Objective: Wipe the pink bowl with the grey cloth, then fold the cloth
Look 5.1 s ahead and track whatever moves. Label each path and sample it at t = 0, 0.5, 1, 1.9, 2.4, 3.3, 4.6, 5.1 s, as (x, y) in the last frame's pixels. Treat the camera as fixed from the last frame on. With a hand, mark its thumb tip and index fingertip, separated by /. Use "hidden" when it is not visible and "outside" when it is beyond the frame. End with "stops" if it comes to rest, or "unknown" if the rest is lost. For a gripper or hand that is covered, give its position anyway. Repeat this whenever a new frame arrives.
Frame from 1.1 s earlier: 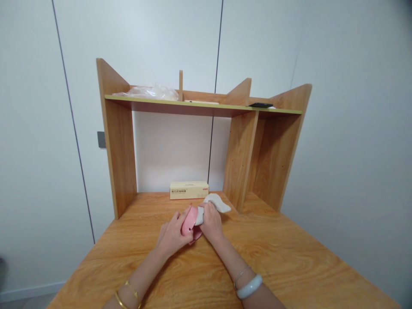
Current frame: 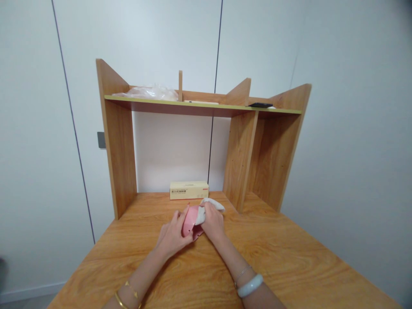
pink bowl: (192, 222) (191, 220) (194, 219) (194, 220) (193, 221) (191, 220) (182, 205) (203, 208)
grey cloth: (206, 207) (207, 210) (207, 210) (209, 211) (205, 208) (204, 206) (183, 241) (188, 233)
left hand: (193, 232)/(189, 206) (188, 230)/(183, 206) (194, 232)/(183, 206) (193, 231)/(184, 209) (193, 233)/(188, 206) (192, 231)/(188, 210) (176, 205)/(177, 212) (188, 217)/(188, 217)
right hand: (203, 212)/(200, 210) (199, 214)/(203, 211) (203, 212)/(205, 210) (203, 213)/(205, 214) (202, 213)/(200, 210) (201, 212)/(200, 208) (189, 208)/(193, 197) unknown

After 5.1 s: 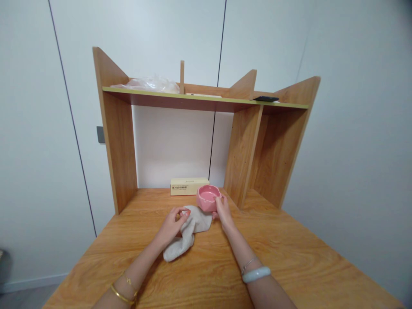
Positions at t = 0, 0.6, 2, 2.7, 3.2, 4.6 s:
pink bowl: (203, 204) (220, 206) stops
grey cloth: (188, 229) (191, 227) (184, 224) (181, 220) (189, 231) (194, 233)
left hand: (188, 213)/(189, 213) (190, 229)/(188, 225) (167, 220)/(170, 219) (164, 212)/(168, 211) (167, 221)/(177, 215) (172, 222)/(178, 220)

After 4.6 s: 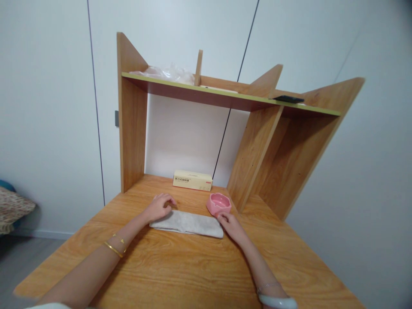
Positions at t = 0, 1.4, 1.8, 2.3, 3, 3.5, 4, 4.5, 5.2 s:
grey cloth: (187, 223) (187, 223) (187, 223) (188, 224) (188, 224) (193, 226) (197, 225) (197, 229) (187, 225)
left hand: (169, 209)/(174, 208) (167, 212)/(166, 214) (167, 218)/(165, 218) (156, 228)/(165, 220) (155, 217)/(160, 221) (165, 217)/(173, 218) (192, 230)/(197, 229) (187, 219)/(193, 216) (174, 200)/(178, 194)
right hand: (216, 216)/(214, 221) (215, 218)/(212, 222) (209, 224)/(211, 224) (211, 230)/(210, 227) (219, 222)/(214, 226) (216, 227)/(223, 228) (221, 215)/(226, 215) (196, 201)/(200, 196) (172, 216)/(174, 210)

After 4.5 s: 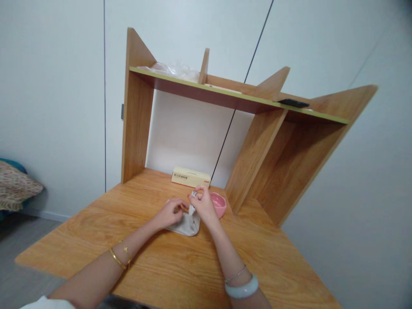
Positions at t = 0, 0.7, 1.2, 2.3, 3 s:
grey cloth: (188, 224) (179, 220) (181, 219) (182, 220) (177, 221)
left hand: (179, 214)/(186, 211) (169, 194)/(173, 189) (171, 197)/(175, 193) (172, 199)/(178, 195) (169, 197)/(174, 192)
right hand: (189, 197)/(194, 193) (166, 210)/(169, 204) (168, 211)/(166, 205) (166, 208)/(164, 205) (192, 209)/(196, 215)

